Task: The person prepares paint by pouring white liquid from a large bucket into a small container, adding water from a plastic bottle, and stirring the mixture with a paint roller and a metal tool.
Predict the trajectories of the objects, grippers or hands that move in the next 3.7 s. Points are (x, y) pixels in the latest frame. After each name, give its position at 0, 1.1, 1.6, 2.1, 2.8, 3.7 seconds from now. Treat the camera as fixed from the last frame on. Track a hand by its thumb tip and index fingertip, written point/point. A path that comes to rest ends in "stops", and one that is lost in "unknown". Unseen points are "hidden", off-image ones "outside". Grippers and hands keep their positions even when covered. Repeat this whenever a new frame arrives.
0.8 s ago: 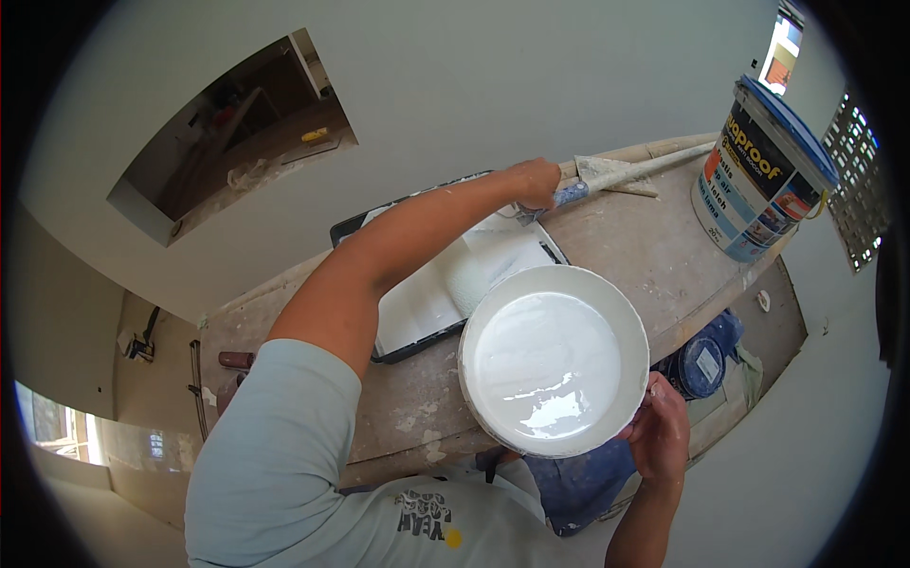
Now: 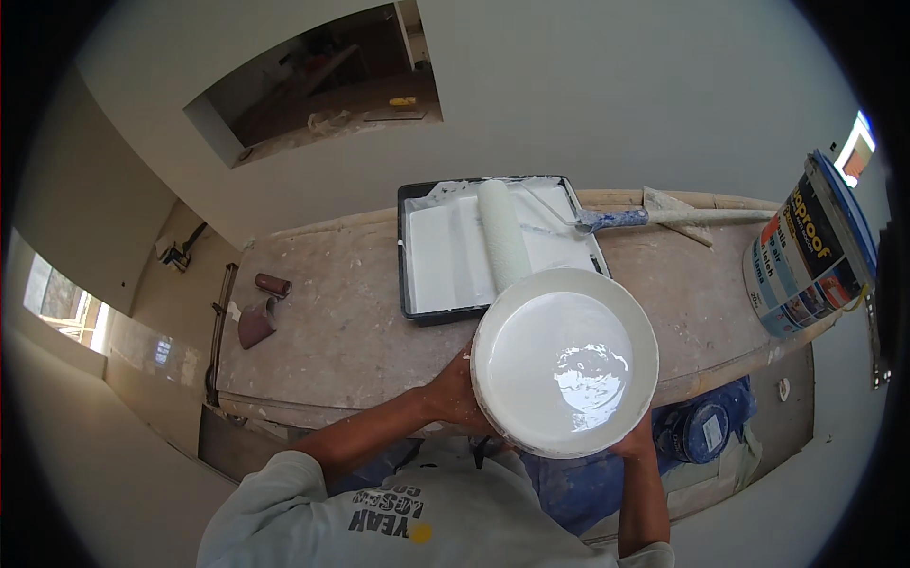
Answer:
small white paint bucket: (564, 364) (308, 276) (323, 254) (333, 240) (334, 236) (328, 224)
left hand: (501, 429)/(511, 342) (244, 255)/(273, 246) (267, 271)/(294, 208) (273, 241)/(304, 188) (279, 223)/(312, 177) (274, 202)/(305, 164)
right hand: (580, 435)/(605, 365) (305, 355)/(358, 278) (307, 321)/(371, 262) (312, 305)/(395, 255) (313, 298)/(402, 255) (305, 287)/(397, 243)

